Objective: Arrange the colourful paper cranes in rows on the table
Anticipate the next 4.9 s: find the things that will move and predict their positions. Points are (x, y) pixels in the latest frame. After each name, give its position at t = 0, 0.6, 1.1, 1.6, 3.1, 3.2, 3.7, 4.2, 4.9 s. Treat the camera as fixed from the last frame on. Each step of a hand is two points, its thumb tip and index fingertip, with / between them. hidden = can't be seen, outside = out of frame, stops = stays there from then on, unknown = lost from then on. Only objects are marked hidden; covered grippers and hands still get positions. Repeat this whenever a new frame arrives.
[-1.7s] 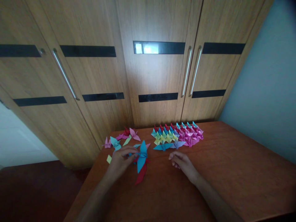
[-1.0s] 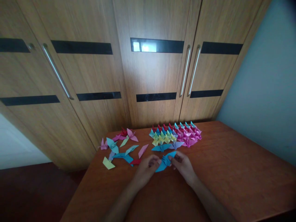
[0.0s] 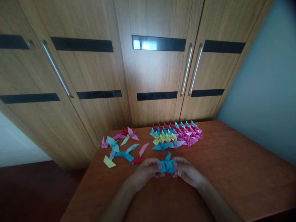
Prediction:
blue paper crane: (167, 166) (167, 160) (162, 155) (170, 155) (201, 142) stops
left hand: (162, 166)/(163, 169) (158, 161)/(156, 165) (159, 157)/(158, 163) (163, 163)/(162, 168) (164, 166)/(164, 171) (164, 166)/(164, 170) (165, 166)/(165, 170) (135, 146)/(137, 144) (103, 147)/(103, 144)
right hand: (174, 164)/(172, 168) (179, 155)/(180, 162) (173, 158)/(173, 161) (176, 158)/(174, 158) (204, 144)/(206, 146) (204, 144)/(205, 146) (203, 143)/(206, 143) (165, 157)/(164, 161) (164, 160)/(163, 164)

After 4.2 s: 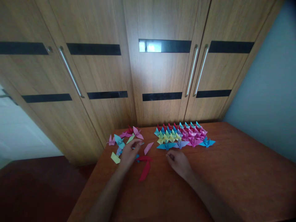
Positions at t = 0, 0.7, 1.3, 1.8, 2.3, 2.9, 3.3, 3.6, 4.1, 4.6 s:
pink paper crane: (111, 142) (112, 142) (106, 138) (149, 144) (163, 153) (163, 158) (163, 158) (162, 161) (163, 163) (165, 160)
left hand: (141, 143)/(142, 142) (111, 143)/(111, 141) (105, 140)/(106, 139) (146, 146)/(149, 144) (167, 166)/(170, 166) (155, 156)/(155, 145) (155, 159)/(159, 158) (158, 164)/(162, 164) (162, 163)/(163, 168) (161, 159)/(162, 164)
right hand: (169, 155)/(169, 159) (168, 159)/(168, 163) (168, 159)/(167, 163) (166, 159)/(166, 164) (168, 155)/(167, 162) (168, 158)/(169, 163) (168, 158)/(168, 163) (167, 160)/(166, 164) (165, 163)/(165, 168) (173, 158)/(174, 164)

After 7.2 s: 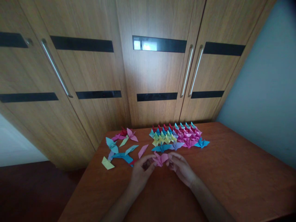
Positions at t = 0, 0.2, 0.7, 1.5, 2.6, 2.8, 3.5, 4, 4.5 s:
pink paper crane: (160, 159) (160, 159) (161, 159) (159, 158) (172, 154) (173, 153) (172, 151) (172, 152) (169, 153)
left hand: (156, 163)/(157, 158) (156, 163)/(157, 159) (153, 158)/(153, 157) (155, 161)/(155, 159) (169, 155)/(172, 154) (171, 154)/(172, 154) (170, 152)/(172, 154) (169, 152)/(170, 155) (150, 151)/(151, 147)
right hand: (170, 156)/(168, 160) (169, 156)/(168, 160) (172, 156)/(170, 159) (173, 155)/(171, 158) (183, 157)/(184, 164) stops

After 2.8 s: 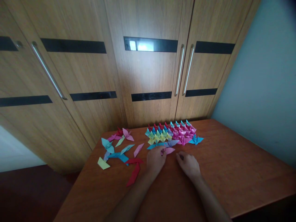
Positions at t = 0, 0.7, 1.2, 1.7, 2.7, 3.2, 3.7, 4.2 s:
pale turquoise paper crane: (108, 146) (108, 146) (108, 146) (108, 146) (119, 141) (153, 162) (155, 170) (155, 171)
left hand: (165, 151)/(167, 152) (164, 150)/(166, 152) (164, 150)/(165, 153) (145, 150)/(146, 146) (115, 143)/(116, 142) (156, 172)/(159, 171) (149, 170)/(152, 167) (154, 173)/(154, 177)
right hand: (178, 154)/(178, 160) (177, 155)/(178, 160) (177, 155)/(178, 160) (177, 155)/(178, 161) (168, 161)/(171, 168) (160, 169)/(158, 173) (160, 168)/(160, 175) (161, 170)/(161, 175)

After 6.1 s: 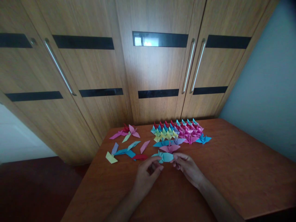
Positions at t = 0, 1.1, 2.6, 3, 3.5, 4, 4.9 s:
pale turquoise paper crane: (163, 157) (163, 158) (192, 145) (192, 146) (187, 148) stops
pink paper crane: (134, 131) (134, 131) (134, 131) (134, 131) (134, 131) (134, 131) (149, 145)
left hand: (162, 167)/(162, 161) (158, 162)/(158, 160) (189, 144)/(190, 146) (189, 144)/(190, 146) (162, 138)/(164, 137) (127, 137)/(127, 134) (146, 144)/(149, 144)
right hand: (175, 156)/(171, 160) (177, 154)/(173, 159) (170, 170)/(168, 171) (171, 171)/(168, 171) (169, 168)/(167, 172) (168, 168)/(168, 173) (167, 163)/(164, 168)

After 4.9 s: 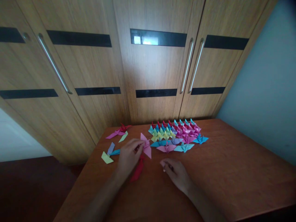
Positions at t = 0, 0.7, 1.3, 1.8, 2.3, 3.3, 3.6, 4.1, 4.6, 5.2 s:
pink paper crane: (146, 146) (152, 160) (150, 166) (152, 162) (152, 159) (177, 147) (204, 147) (199, 146) stops
left hand: (143, 145)/(146, 144) (145, 157)/(148, 149) (148, 169)/(146, 172) (146, 163)/(145, 165) (142, 158)/(140, 164) (152, 162)/(152, 169) (153, 163)/(152, 170) (153, 162)/(152, 169) (153, 162)/(152, 169) (136, 148)/(138, 151)
right hand: (164, 163)/(161, 168) (155, 162)/(154, 167) (153, 167)/(153, 173) (162, 159)/(161, 162) (165, 154)/(166, 161) (184, 152)/(184, 153) (208, 151)/(209, 150) (201, 149)/(202, 150) (199, 147)/(201, 149) (177, 154)/(175, 156)

